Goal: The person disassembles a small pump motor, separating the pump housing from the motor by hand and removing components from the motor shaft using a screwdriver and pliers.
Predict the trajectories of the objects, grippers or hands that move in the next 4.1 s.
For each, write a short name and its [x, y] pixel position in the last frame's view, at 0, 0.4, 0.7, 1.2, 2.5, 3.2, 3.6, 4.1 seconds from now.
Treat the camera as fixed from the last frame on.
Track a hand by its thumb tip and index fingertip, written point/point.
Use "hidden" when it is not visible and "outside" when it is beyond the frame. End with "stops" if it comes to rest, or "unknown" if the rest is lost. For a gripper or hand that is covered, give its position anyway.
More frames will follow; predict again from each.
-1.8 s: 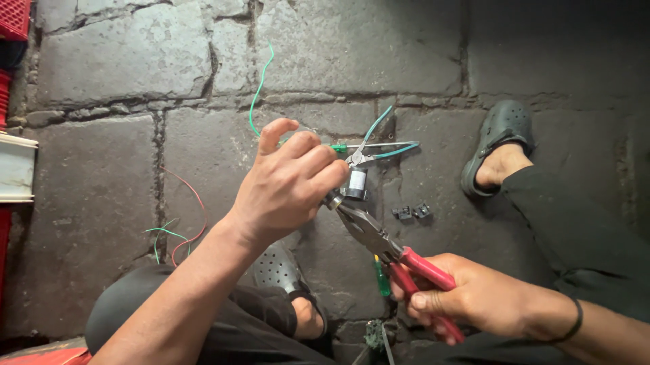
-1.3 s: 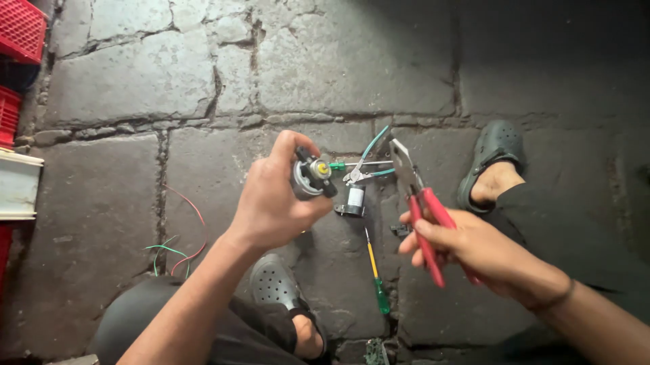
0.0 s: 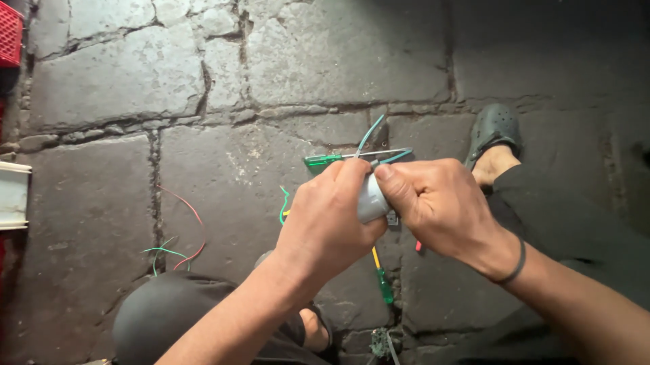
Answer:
silver pump motor with attached wires and switch: [371, 201] [372, 213] [369, 209] [367, 209] [280, 146] [225, 120] stops
left hand: [378, 217]/[366, 175] [395, 245]/[384, 218] [388, 231]/[372, 203] [389, 233]/[374, 193] [264, 122]/[307, 124] [194, 88]/[243, 90] stops
right hand: [380, 169]/[386, 204] [387, 192]/[424, 207] [385, 191]/[420, 209] [383, 191]/[417, 214] [358, 230]/[355, 205] [380, 194]/[366, 193] [388, 187]/[373, 188] [389, 180]/[374, 183]

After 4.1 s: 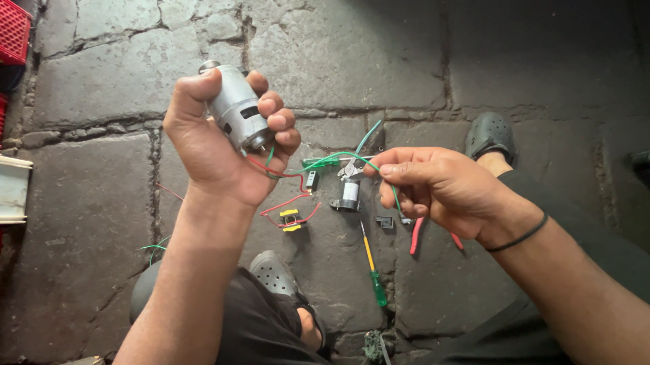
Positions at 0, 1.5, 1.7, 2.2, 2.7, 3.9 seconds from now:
silver pump motor with attached wires and switch: [236, 106] [286, 103] [285, 104] [289, 105] [277, 106] [337, 151]
left hand: [206, 72]/[252, 80] [248, 59]/[308, 85] [242, 57]/[311, 83] [240, 58]/[312, 86] [221, 55]/[307, 94] [317, 111]/[373, 144]
right hand: [386, 170]/[371, 174] [355, 166]/[344, 152] [370, 155]/[348, 130] [345, 176]/[343, 152] [346, 203]/[340, 179] [377, 202]/[376, 200]

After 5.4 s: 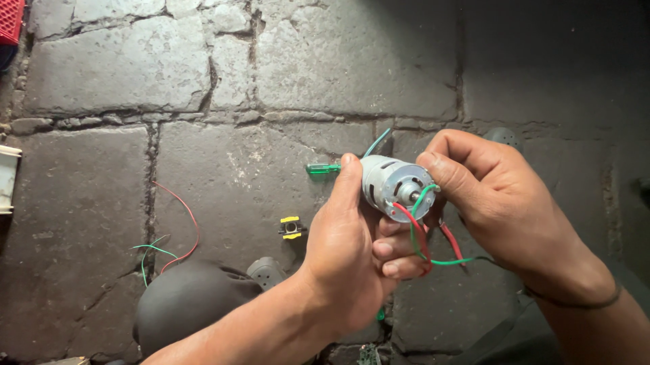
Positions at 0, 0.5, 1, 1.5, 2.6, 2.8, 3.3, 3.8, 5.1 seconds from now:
silver pump motor with attached wires and switch: [391, 186] [396, 180] [333, 144] [300, 132] [243, 103] [240, 98] [316, 133] [356, 164] [349, 160]
left hand: [348, 155]/[406, 199] [348, 146]/[410, 184] [297, 118]/[348, 147] [272, 97]/[339, 129] [194, 73]/[243, 96] [243, 82]/[252, 87] [347, 141]/[315, 102] [372, 185]/[360, 135] [372, 187]/[367, 148]
right hand: [424, 160]/[421, 190] [437, 153]/[420, 181] [457, 143]/[441, 168] [455, 118]/[421, 129] [436, 146]/[424, 116] [446, 149]/[441, 112] [467, 140]/[460, 111] [427, 148]/[412, 124] [452, 138]/[441, 110]

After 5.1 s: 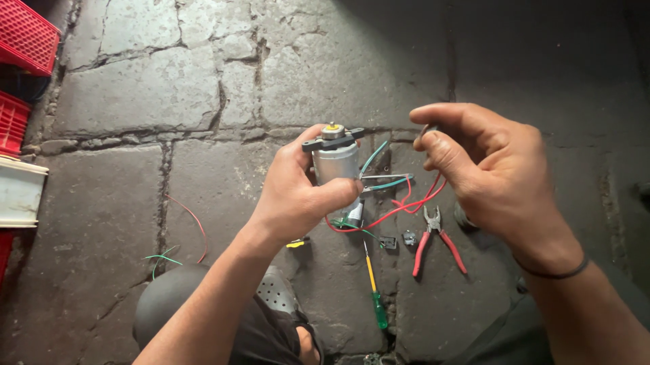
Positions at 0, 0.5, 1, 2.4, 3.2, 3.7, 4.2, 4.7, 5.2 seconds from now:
silver pump motor with attached wires and switch: [336, 162] [336, 163] [337, 167] [357, 183] [364, 201] [368, 204] stops
left hand: [357, 187]/[353, 152] [352, 187]/[353, 150] [353, 187]/[353, 147] [364, 211]/[384, 163] [374, 220]/[378, 173] [378, 223]/[378, 178] [383, 228]/[381, 184] stops
right hand: [427, 139]/[417, 116] [425, 156]/[405, 125] [436, 166]/[403, 138] [400, 161]/[394, 157] [367, 218]/[384, 178] [368, 220]/[395, 183] [363, 228]/[393, 187] stops

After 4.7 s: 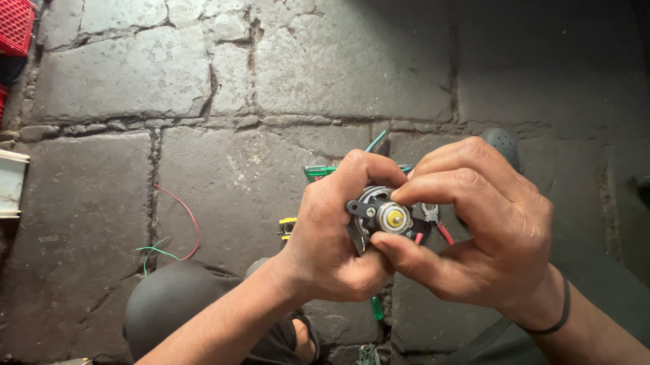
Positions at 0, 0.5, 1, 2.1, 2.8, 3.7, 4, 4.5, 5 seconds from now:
silver pump motor with attached wires and switch: [377, 213] [377, 211] [377, 209] [378, 226] [379, 218] stops
left hand: [391, 233]/[389, 187] [391, 232]/[388, 185] [391, 228]/[388, 181] [395, 242]/[380, 174] [405, 224]/[382, 171] [414, 234]/[383, 164] [412, 232]/[380, 163] [413, 234]/[383, 165] [414, 238]/[382, 167]
right hand: [374, 234]/[406, 191] [375, 238]/[403, 191] [377, 236]/[401, 190] [379, 198]/[410, 208] [377, 193]/[410, 206] [384, 229]/[401, 192] [385, 231]/[397, 193] [379, 235]/[396, 197] [379, 233]/[400, 197]

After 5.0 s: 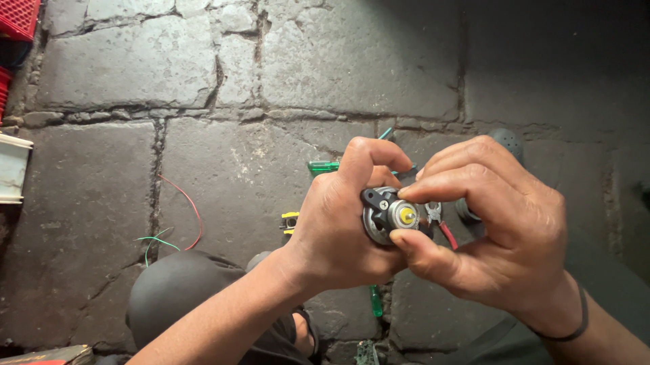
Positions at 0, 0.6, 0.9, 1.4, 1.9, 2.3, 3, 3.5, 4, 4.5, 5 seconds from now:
silver pump motor with attached wires and switch: [389, 215] [387, 223] [387, 222] [389, 219] [390, 213] [389, 213] [391, 214] [390, 213] [390, 212] [389, 211] [353, 189]
left hand: [424, 235]/[395, 162] [433, 246]/[393, 173] [429, 240]/[393, 172] [427, 238]/[393, 170] [422, 231]/[394, 160] [421, 224]/[397, 159] [420, 227]/[395, 161] [421, 227]/[396, 161] [421, 226]/[395, 159] [424, 227]/[394, 162] [414, 212]/[356, 141]
right hand: [392, 229]/[415, 193] [386, 249]/[420, 200] [386, 249]/[419, 200] [392, 246]/[419, 193] [390, 230]/[415, 185] [387, 231]/[417, 188] [388, 230]/[417, 190] [389, 227]/[413, 187] [390, 226]/[410, 190] [392, 228]/[408, 186] [420, 171]/[419, 177]

